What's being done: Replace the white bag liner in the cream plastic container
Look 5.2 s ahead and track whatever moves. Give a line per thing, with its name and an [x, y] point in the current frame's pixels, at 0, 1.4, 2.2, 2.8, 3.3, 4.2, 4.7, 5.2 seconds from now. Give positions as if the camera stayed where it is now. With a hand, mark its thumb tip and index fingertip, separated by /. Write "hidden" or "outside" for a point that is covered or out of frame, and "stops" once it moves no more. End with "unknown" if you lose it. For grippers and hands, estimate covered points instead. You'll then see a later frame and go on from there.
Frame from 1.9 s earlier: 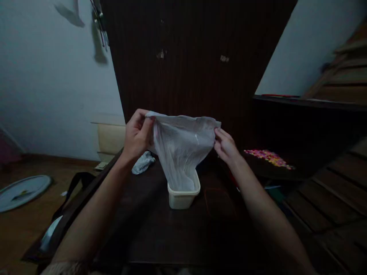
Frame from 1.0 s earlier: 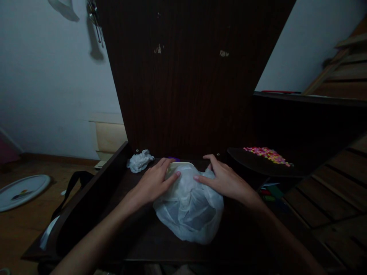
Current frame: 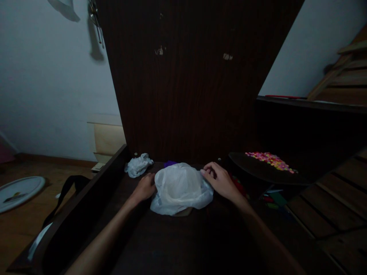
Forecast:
white plastic bag liner: [181, 189] [179, 197] [178, 202] [181, 204] [180, 204] [177, 200] [175, 204] [178, 200]
left hand: [157, 184]/[158, 182] [160, 191]/[163, 174] [161, 202]/[161, 206] [173, 211]/[167, 219] [166, 212]/[159, 219] [179, 161]/[177, 166] [188, 187]/[187, 181] [177, 206]/[179, 192]
right hand: [202, 171]/[203, 173] [197, 181]/[193, 180] [190, 169]/[191, 171] [197, 176]/[199, 184] [198, 171]/[201, 178] [200, 181]/[199, 179] [188, 199]/[182, 174] [192, 206]/[190, 171]

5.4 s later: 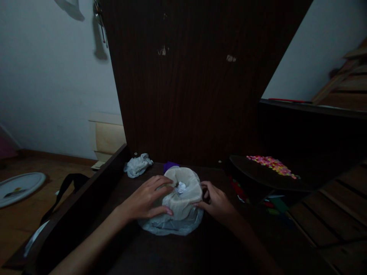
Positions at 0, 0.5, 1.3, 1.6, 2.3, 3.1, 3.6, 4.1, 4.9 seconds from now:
white plastic bag liner: [178, 202] [176, 201] [172, 198] [167, 196] [177, 199] stops
left hand: [172, 212]/[175, 192] [164, 191]/[162, 195] [160, 175]/[160, 174] [158, 171]/[160, 173] [159, 167]/[159, 169] [165, 196]/[162, 201] [158, 183]/[159, 177] [165, 189]/[165, 194] [176, 179]/[177, 161]
right hand: [194, 204]/[196, 186] [195, 205]/[196, 211] [186, 193]/[183, 194] [169, 199]/[170, 197] [178, 166]/[175, 166] [176, 166]/[176, 168] [179, 163]/[178, 166] [195, 173]/[199, 179] [192, 191]/[187, 162]

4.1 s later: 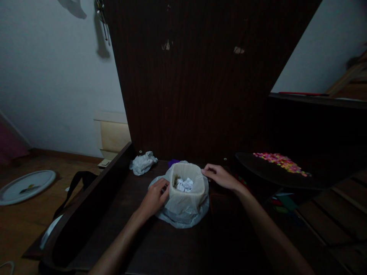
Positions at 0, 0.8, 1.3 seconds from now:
left hand: [171, 187]/[171, 192] [182, 177]/[182, 159] [174, 210]/[178, 170]
right hand: [201, 171]/[205, 177] [199, 189]/[192, 160] [198, 212]/[190, 178]

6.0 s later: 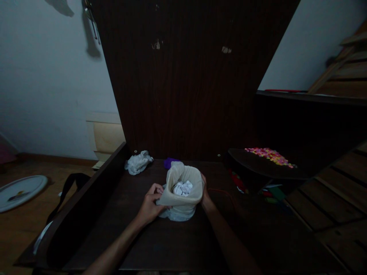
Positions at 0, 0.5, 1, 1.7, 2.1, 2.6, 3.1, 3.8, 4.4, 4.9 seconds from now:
left hand: [173, 206]/[168, 203] [171, 202]/[164, 174] [168, 191]/[163, 197] [168, 194]/[163, 202] [168, 209]/[164, 189] [167, 209]/[167, 183] [171, 224]/[172, 190] [161, 193]/[167, 189] [174, 192]/[171, 174] [177, 195]/[167, 172]

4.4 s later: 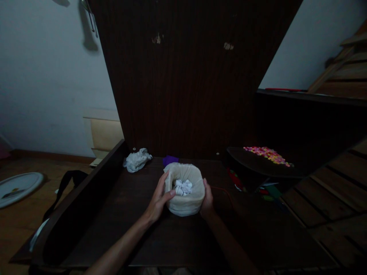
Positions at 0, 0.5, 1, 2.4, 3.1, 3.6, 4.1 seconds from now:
brown rim ring: [221, 201] hidden hidden [191, 179] [184, 180] stops
left hand: [173, 189]/[170, 172] [175, 192]/[166, 169] [177, 192]/[169, 169] [167, 178]/[171, 170] [171, 182]/[169, 167] [170, 182]/[171, 167] [173, 182]/[174, 168]
right hand: [201, 179]/[189, 173] [191, 173]/[189, 169] unknown

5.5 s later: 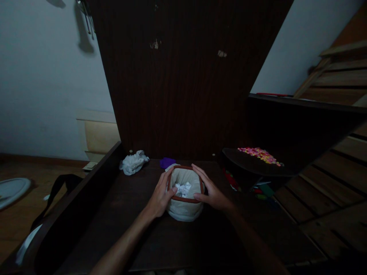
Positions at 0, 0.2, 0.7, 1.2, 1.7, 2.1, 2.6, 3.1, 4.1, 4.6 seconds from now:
white plastic bag liner: [185, 195] [185, 195] [186, 195] [186, 196] [185, 195] [186, 194] [199, 173] [197, 164] [198, 166] hidden
cream plastic container: [186, 196] [186, 196] [186, 197] [186, 196] [186, 197] [187, 195] [201, 173] [198, 164] [199, 166] hidden
brown rim ring: [186, 184] [186, 184] [186, 184] [186, 184] [185, 184] [187, 183] [203, 162] [200, 154] [201, 156] hidden
left hand: [176, 187]/[175, 167] [176, 188]/[175, 168] [182, 196]/[175, 167] [188, 206]/[175, 167] [185, 208]/[171, 167] [187, 214]/[178, 174] [199, 187]/[191, 161] [187, 162]/[188, 157] [183, 164]/[182, 161] unknown
right hand: [193, 197]/[191, 167] [194, 196]/[191, 167] [205, 182]/[200, 171] [202, 186]/[200, 192] [202, 188]/[199, 188] [192, 221]/[192, 188] [201, 184]/[200, 174] [204, 174]/[201, 169] [213, 165]/[206, 160] unknown

